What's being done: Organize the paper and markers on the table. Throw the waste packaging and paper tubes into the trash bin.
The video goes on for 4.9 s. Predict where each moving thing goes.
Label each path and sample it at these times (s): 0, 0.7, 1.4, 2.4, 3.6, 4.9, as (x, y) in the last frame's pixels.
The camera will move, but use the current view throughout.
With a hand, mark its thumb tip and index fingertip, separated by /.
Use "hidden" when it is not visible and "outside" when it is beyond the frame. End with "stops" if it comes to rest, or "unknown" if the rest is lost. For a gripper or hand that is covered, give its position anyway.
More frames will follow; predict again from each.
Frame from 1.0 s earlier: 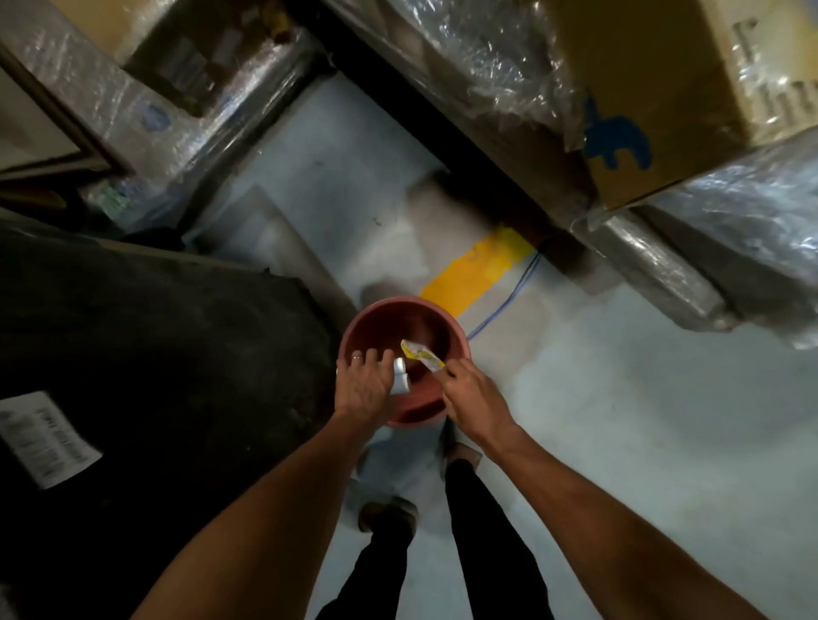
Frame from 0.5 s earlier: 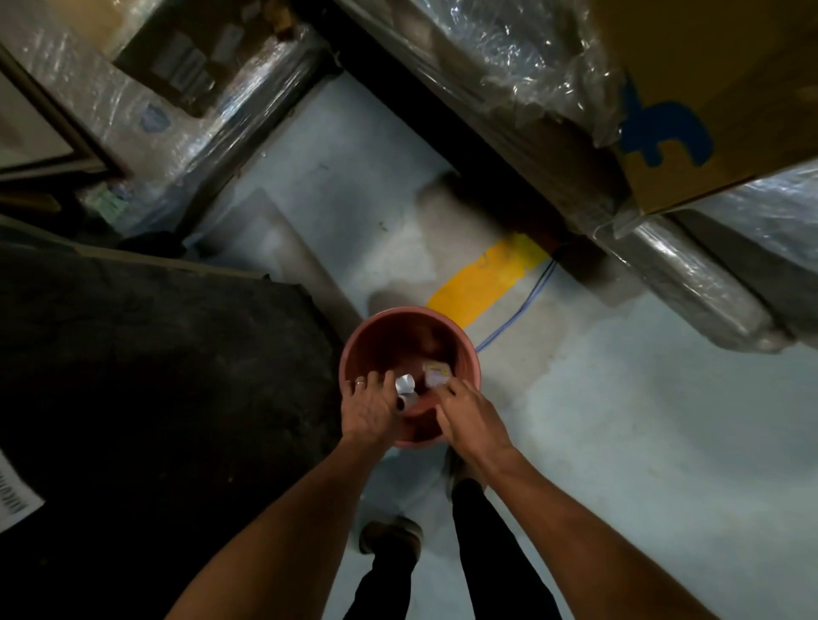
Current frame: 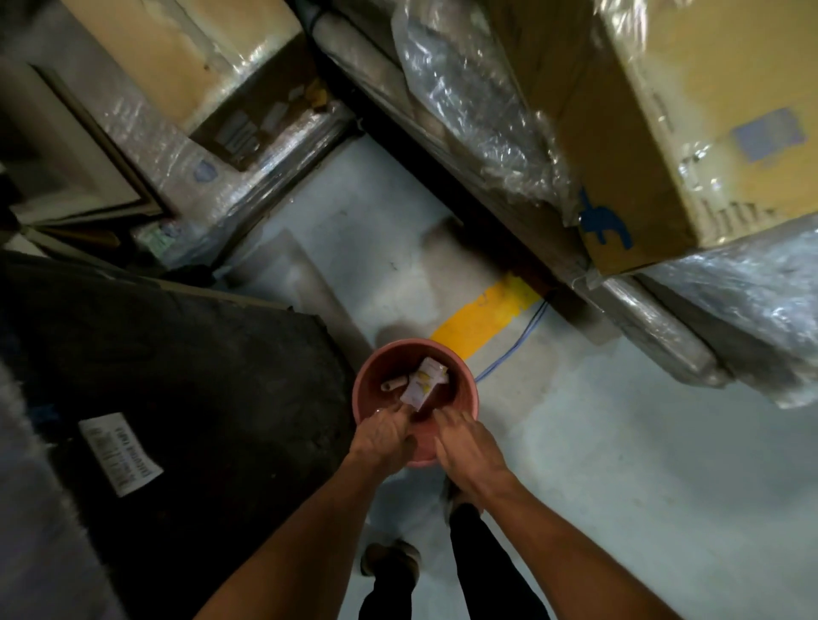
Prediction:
empty paper tape tube: hidden hidden hidden outside hidden (338, 488)
empty paper tape tube: hidden hidden hidden outside outside (425, 453)
left hand: (412, 435)/(413, 407) (122, 486)/(155, 411) outside outside outside (388, 463)/(369, 396)
right hand: (445, 420)/(439, 397) (242, 418)/(248, 356) outside outside outside (418, 458)/(434, 385)

